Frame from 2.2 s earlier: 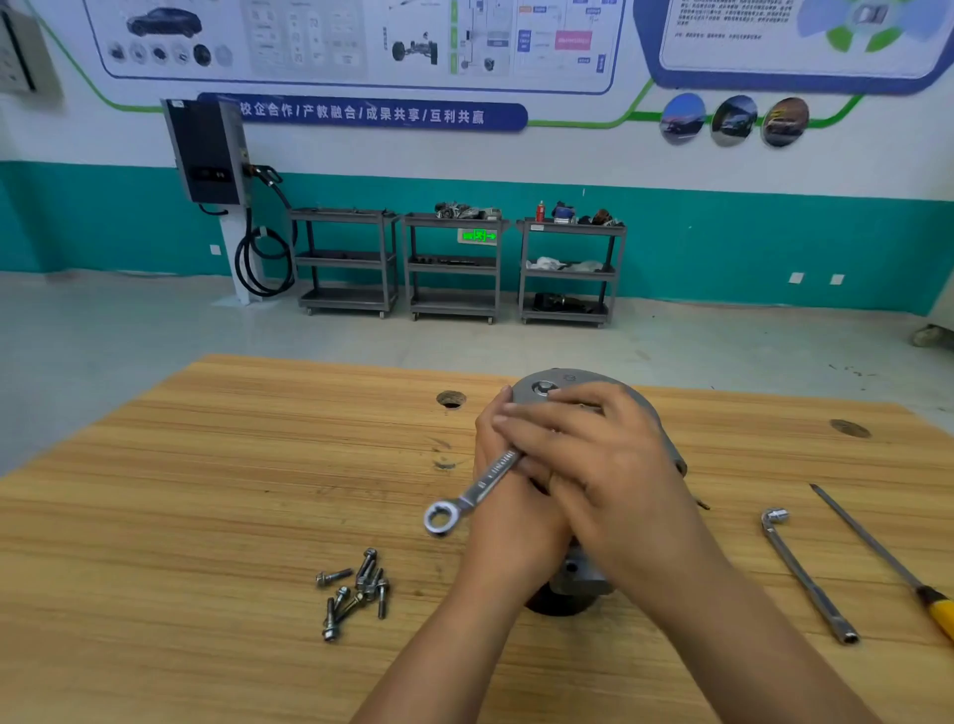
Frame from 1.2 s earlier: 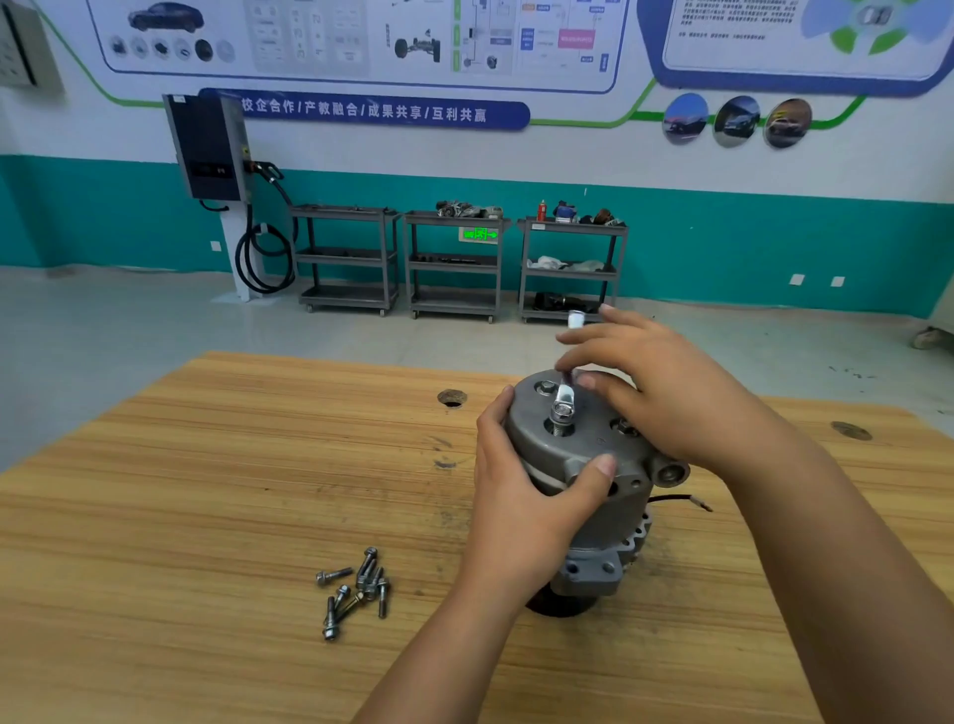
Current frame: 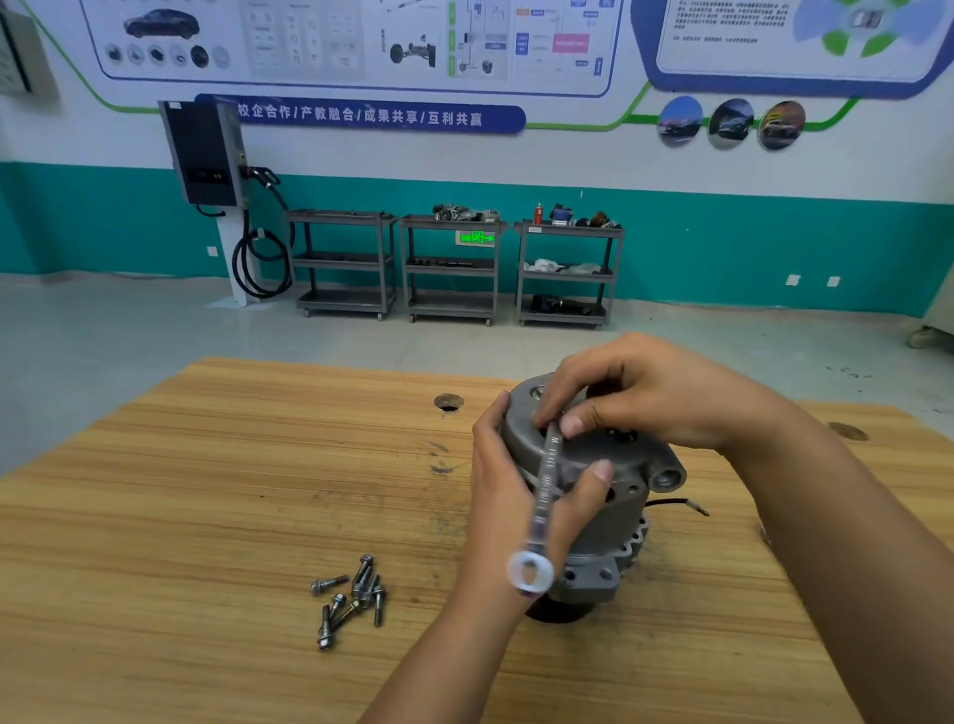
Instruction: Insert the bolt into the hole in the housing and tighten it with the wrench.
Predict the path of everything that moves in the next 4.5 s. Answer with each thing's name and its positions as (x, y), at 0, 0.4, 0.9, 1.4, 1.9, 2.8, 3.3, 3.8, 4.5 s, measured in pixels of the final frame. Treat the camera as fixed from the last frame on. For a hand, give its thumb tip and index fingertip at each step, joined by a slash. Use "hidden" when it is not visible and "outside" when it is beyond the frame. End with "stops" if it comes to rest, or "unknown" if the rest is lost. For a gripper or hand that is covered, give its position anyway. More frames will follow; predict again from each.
silver ring wrench: (546, 493) (538, 363) (667, 466) (546, 491) (572, 381) (629, 505) (542, 496) (567, 404) (593, 507)
right hand: (550, 428)/(532, 421) (532, 390)/(514, 390) (562, 424)/(519, 392) (548, 434)/(541, 429) (538, 389)/(530, 386) (577, 433)/(539, 431) (553, 432)/(531, 422) (545, 391)/(533, 387) (539, 426)/(521, 440)

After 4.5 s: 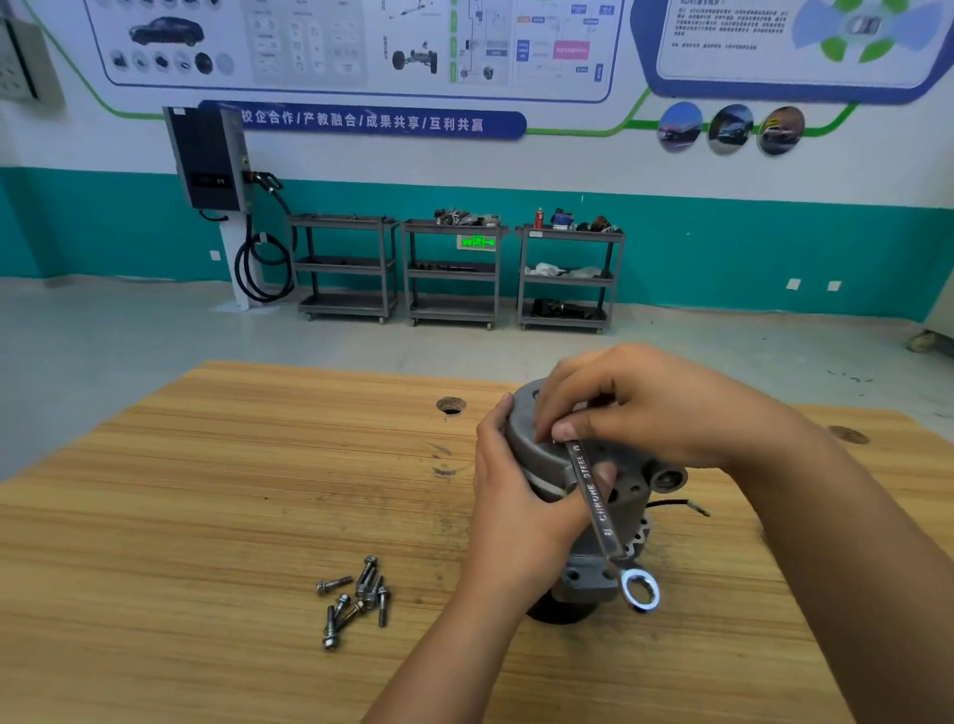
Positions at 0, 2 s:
silver ring wrench: (596, 508) (462, 415)
left hand: (628, 474)/(525, 385) (600, 470)/(548, 414)
right hand: (543, 427)/(526, 441) (496, 402)/(485, 396)

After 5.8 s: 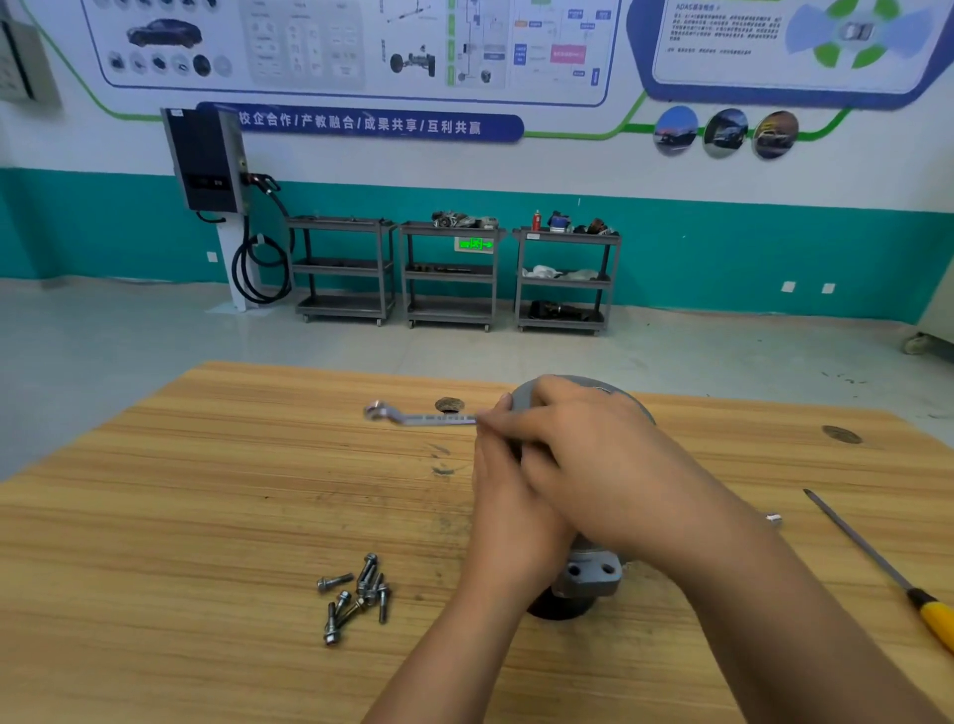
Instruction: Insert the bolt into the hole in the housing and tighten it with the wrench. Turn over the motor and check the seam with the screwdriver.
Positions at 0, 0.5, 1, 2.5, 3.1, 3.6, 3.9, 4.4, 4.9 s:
silver ring wrench: (456, 419) (593, 390) (592, 392) (600, 386) (741, 466) (752, 593) (770, 576) stops
gray metal compressor motor with black pulley: (581, 508) (581, 496) (581, 493) (576, 487) (570, 493) (579, 497) (579, 496) (568, 488) (575, 495)
left hand: (587, 484)/(527, 402) (630, 471)/(535, 384) (628, 474)/(534, 388) (586, 509)/(538, 383) (579, 514)/(525, 385) (583, 537)/(514, 395) (560, 591)/(509, 437) (548, 540)/(509, 420) (550, 553)/(511, 428)
right hand: (503, 409)/(447, 378) (613, 395)/(582, 379) (584, 388)/(583, 368) (597, 398)/(623, 394) (733, 476)/(725, 487) (719, 571)/(719, 569) (641, 578)/(663, 495) (588, 551)/(623, 442) (599, 546)/(627, 455)

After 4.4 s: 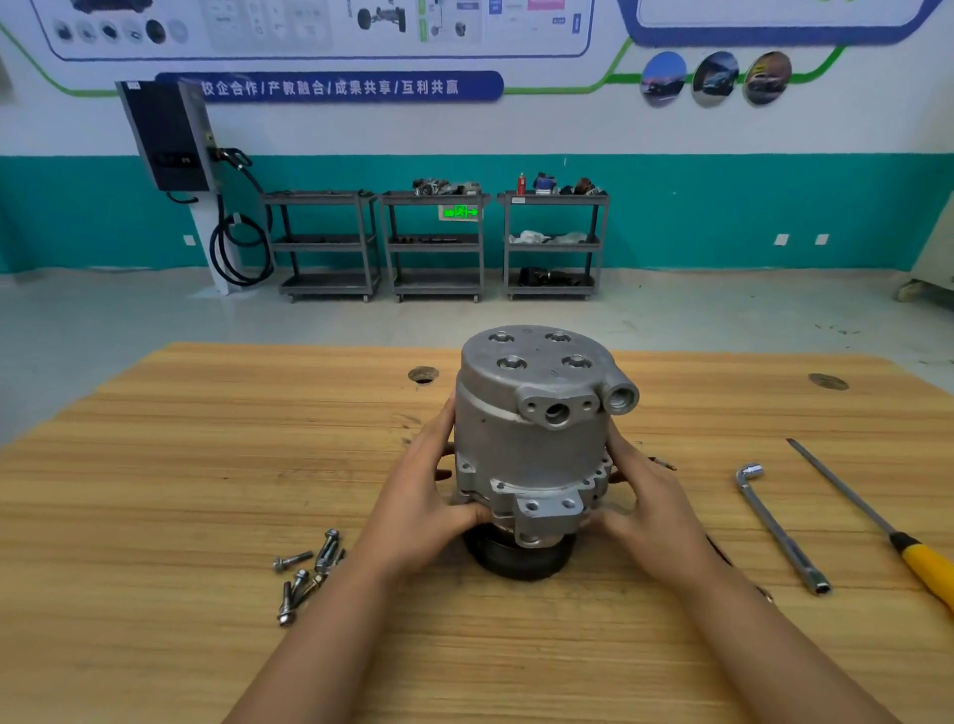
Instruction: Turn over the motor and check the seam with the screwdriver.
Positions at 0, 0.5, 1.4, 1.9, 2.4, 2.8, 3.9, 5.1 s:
gray metal compressor motor with black pulley: (532, 451) (537, 457) (550, 470) (546, 472) (542, 474) (544, 494) (534, 491) (524, 511)
left hand: (512, 506)/(467, 383) (512, 519)/(467, 391) (520, 540)/(477, 409) unknown
right hand: (555, 514)/(590, 399) (565, 509)/(593, 412) (579, 524)/(618, 416) unknown

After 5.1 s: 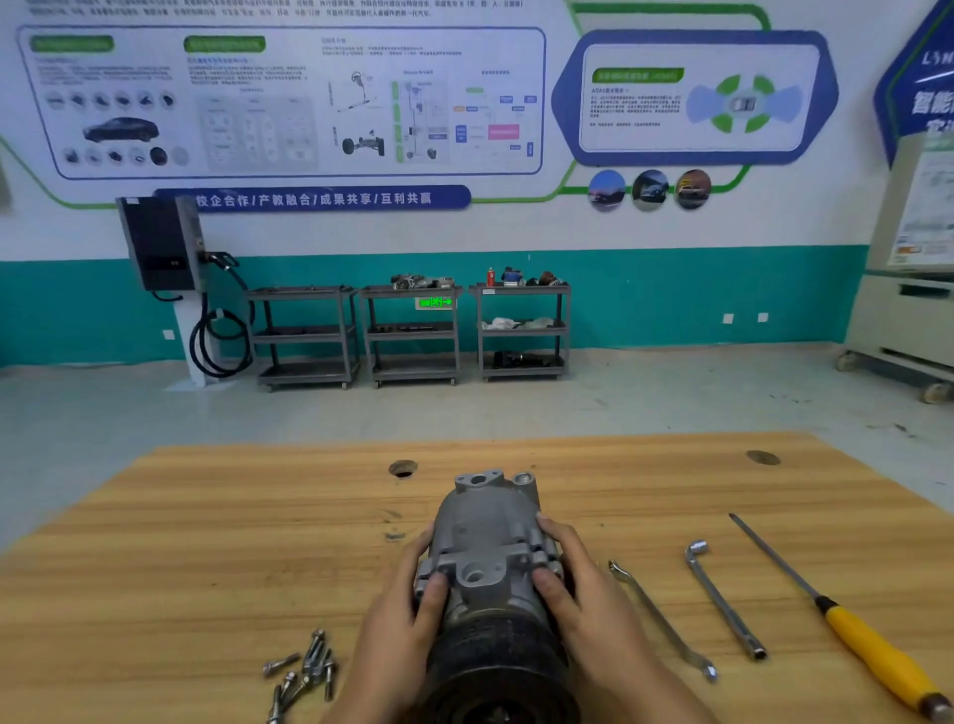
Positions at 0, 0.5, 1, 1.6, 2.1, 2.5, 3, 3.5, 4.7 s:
gray metal compressor motor with black pulley: (492, 594) (467, 640) (475, 594) (500, 542) (514, 552) (514, 551) (517, 551) (514, 546) (507, 542)
left hand: (454, 563)/(445, 514) (412, 594)/(426, 576) (443, 567)/(457, 579) (452, 489)/(451, 553) (451, 477)/(466, 462) (507, 613)/(462, 485) (506, 621)/(460, 503) (459, 564)/(447, 515) (466, 571)/(461, 535)
right hand: (528, 563)/(526, 509) (516, 575)/(508, 551) (513, 504)/(515, 548) (556, 489)/(554, 548) (642, 538)/(620, 541) (561, 518)/(549, 488) (589, 519)/(550, 499) (578, 548)/(582, 532) (516, 575)/(567, 519)

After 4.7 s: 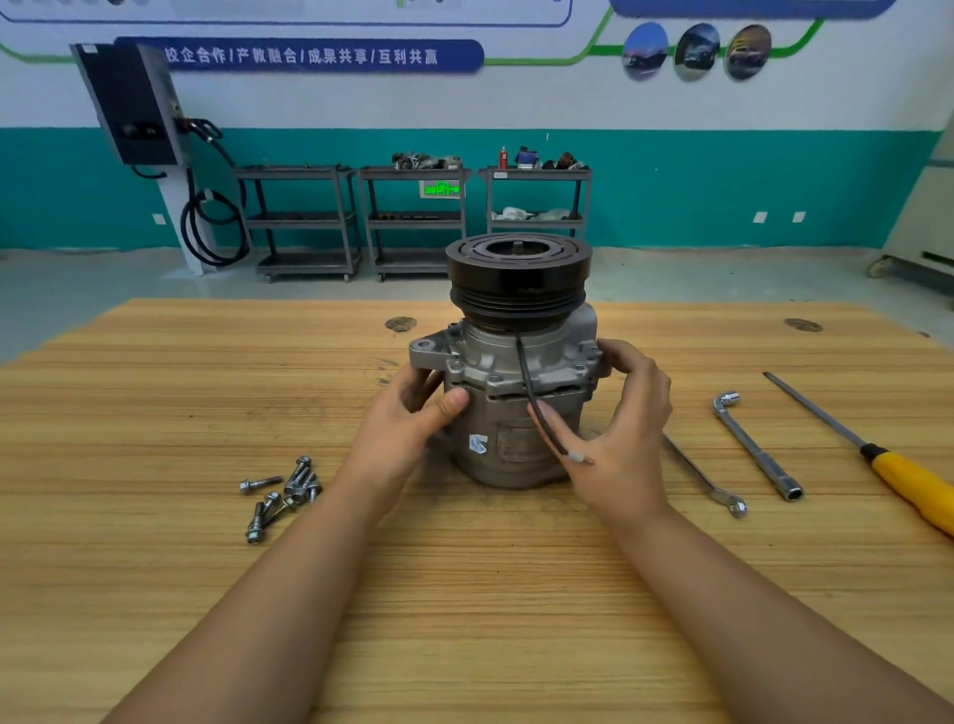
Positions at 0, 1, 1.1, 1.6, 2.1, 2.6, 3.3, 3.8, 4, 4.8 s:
gray metal compressor motor with black pulley: (517, 366) (508, 361) (509, 360) (513, 366) (518, 365) (540, 376) (537, 378) (529, 377) (535, 378) (537, 373)
left hand: (468, 396)/(463, 361) (383, 331)/(434, 344) (369, 339)/(416, 366) (410, 348)/(440, 379) (411, 315)/(459, 336) (468, 338)/(472, 367) (460, 344)/(464, 321) (457, 337)/(476, 317) stops
right hand: (527, 397)/(591, 341) (562, 383)/(599, 336) (596, 368)/(604, 349) (589, 361)/(631, 331) (582, 381)/(611, 336) (621, 372)/(582, 390) (620, 349)/(590, 352) (619, 349)/(588, 347) (620, 352)/(588, 344) (624, 348)/(596, 325)

